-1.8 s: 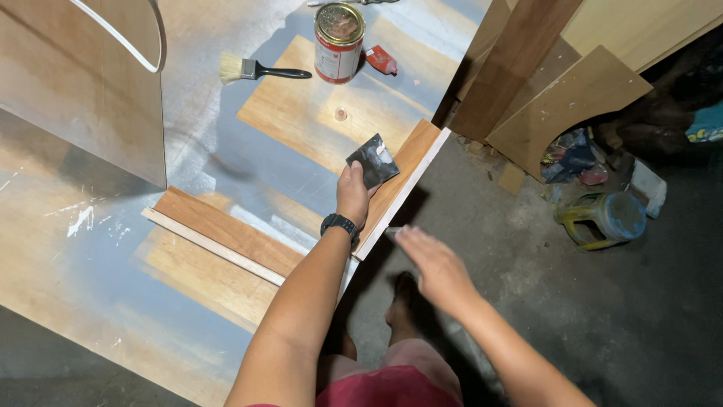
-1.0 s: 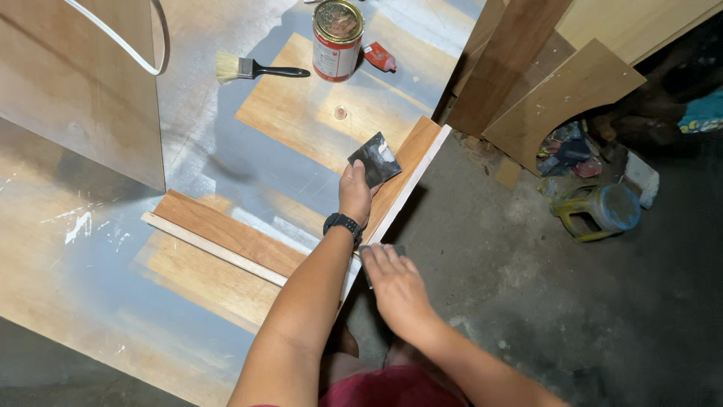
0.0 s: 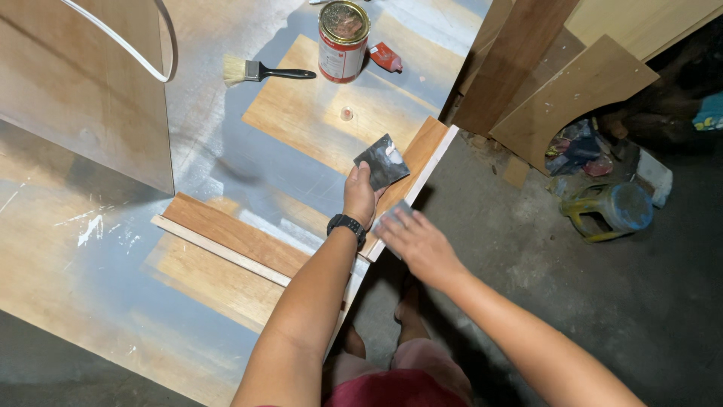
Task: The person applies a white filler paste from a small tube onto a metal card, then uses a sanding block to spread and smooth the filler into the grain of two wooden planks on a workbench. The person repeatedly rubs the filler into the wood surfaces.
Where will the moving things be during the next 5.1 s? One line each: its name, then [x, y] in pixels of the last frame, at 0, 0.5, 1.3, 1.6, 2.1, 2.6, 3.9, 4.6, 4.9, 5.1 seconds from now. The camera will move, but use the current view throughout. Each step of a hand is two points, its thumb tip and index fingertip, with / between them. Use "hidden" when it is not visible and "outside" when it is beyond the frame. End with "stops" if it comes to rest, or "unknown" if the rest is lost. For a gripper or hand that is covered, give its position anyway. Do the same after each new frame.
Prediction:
dark metal spreader card: [395, 222] [400, 245] [396, 269] [387, 261] [406, 227] [394, 253] [408, 227] [414, 224] [399, 213] [412, 200]
right hand: [397, 244]/[377, 229] [402, 265]/[385, 238] [403, 288]/[382, 279] [394, 280]/[372, 272] [418, 247]/[395, 228] [402, 272]/[379, 250] [414, 249]/[395, 222] [456, 240]/[418, 225] [417, 198]/[400, 212] [405, 194]/[402, 209]

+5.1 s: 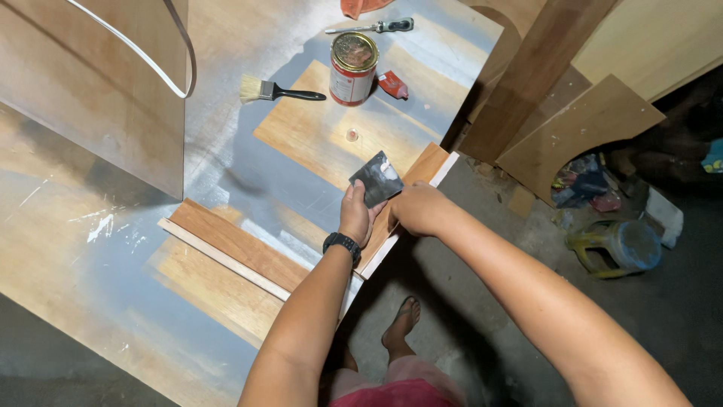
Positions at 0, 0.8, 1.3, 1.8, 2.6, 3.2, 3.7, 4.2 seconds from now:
dark metal spreader card: [410, 221] [462, 177] [441, 181] [434, 209] [448, 199] [414, 247] [381, 290] [428, 235]
right hand: [403, 215]/[399, 229] [485, 196]/[463, 175] [453, 197]/[438, 179] [460, 231]/[437, 208] [447, 207]/[451, 187] [415, 257]/[413, 234] [398, 305]/[380, 288] [430, 241]/[430, 223]

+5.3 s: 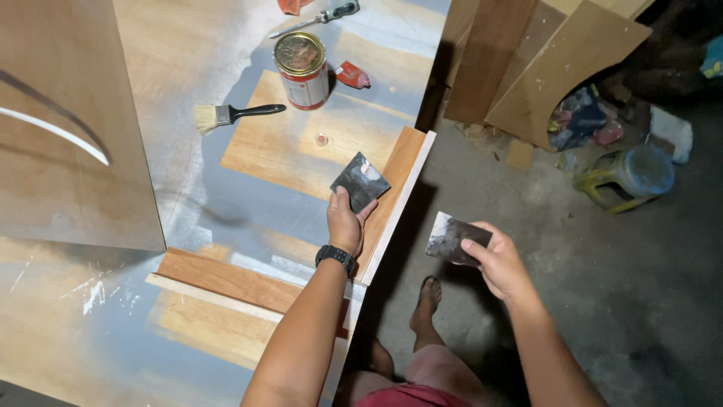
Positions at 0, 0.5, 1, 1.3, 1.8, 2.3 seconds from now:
dark metal scraper card with filler blob: [360, 182] [370, 194] [368, 191] [369, 192] [364, 194] [379, 207]
dark metal spreader card: [456, 240] [420, 193] [389, 208] [393, 206] [419, 188] [414, 169]
left hand: [338, 188]/[345, 179] [350, 187]/[360, 187] [347, 188]/[359, 193] [348, 189]/[359, 193] [346, 188]/[355, 194] [361, 191]/[372, 200]
right hand: [461, 245]/[463, 228] [432, 211]/[417, 194] [402, 219]/[374, 217] [407, 219]/[378, 214] [455, 220]/[426, 195] [413, 163]/[412, 143]

